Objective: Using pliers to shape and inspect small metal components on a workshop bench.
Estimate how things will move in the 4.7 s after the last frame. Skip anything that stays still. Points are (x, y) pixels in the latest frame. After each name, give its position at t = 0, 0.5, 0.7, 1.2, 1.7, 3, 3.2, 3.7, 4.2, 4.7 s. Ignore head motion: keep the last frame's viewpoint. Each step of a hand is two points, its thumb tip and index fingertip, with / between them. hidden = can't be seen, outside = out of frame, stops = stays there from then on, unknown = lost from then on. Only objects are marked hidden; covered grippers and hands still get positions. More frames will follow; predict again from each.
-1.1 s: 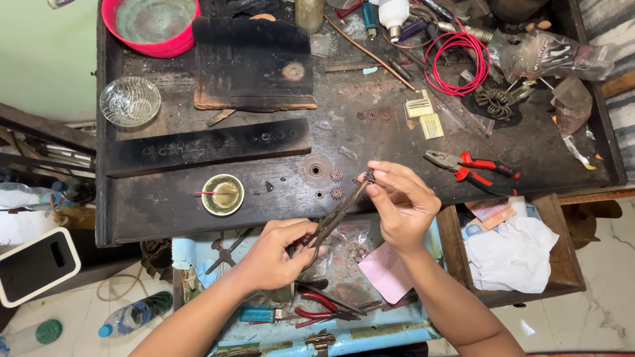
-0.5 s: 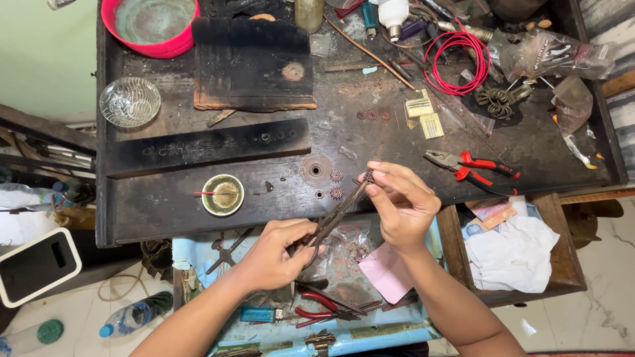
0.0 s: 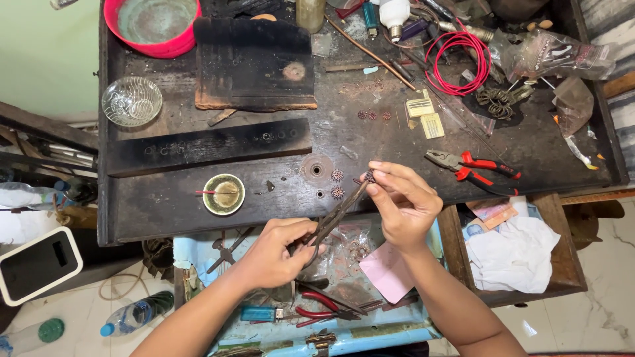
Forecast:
dark metal shears: (332, 218) (333, 218) (333, 218) (328, 220) (334, 220) (333, 239) (349, 275) (343, 269) (337, 254) (330, 253)
small beaded copper ornament: (370, 177) (370, 177) (371, 177) (373, 178) (371, 179) (377, 178) (377, 180) (377, 186) (375, 186) (371, 190)
left hand: (314, 245)/(319, 244) (316, 246)/(316, 247) (320, 246)/(321, 247) (322, 247)/(322, 246) (320, 248)/(322, 247) (319, 262)/(313, 264) (315, 284)/(316, 270) (313, 279)/(307, 267) (311, 263)/(308, 251) (308, 259)/(305, 251)
right hand: (367, 184)/(376, 176) (368, 184)/(376, 177) (367, 185)/(375, 178) (369, 187)/(381, 171) (369, 186)/(377, 176) (379, 186)/(391, 180) (379, 187)/(391, 181) (382, 194)/(395, 183) (382, 195)/(388, 185) (369, 197)/(387, 181)

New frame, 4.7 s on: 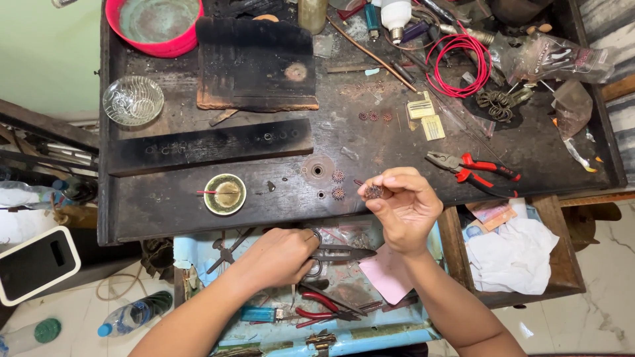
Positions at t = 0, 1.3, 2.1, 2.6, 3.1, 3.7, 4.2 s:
small beaded copper ornament: (374, 191) (366, 188) (372, 175) (367, 174) (364, 174) (374, 168) hidden
long dark metal tongs: (226, 254) (226, 254) (226, 257) (202, 273) (277, 255) (306, 280) (314, 279)
left hand: (309, 261)/(306, 252) (311, 230)/(316, 226) (247, 295)/(230, 289) (225, 310)/(207, 315) (270, 322)/(275, 338) (302, 322)/(312, 341) (317, 318)/(327, 330)
right hand: (372, 199)/(390, 183) (361, 192)/(372, 181) (368, 180)/(379, 173) (364, 180)/(372, 173) (361, 181)/(371, 175) (370, 174)/(382, 167) (332, 208)/(333, 203)

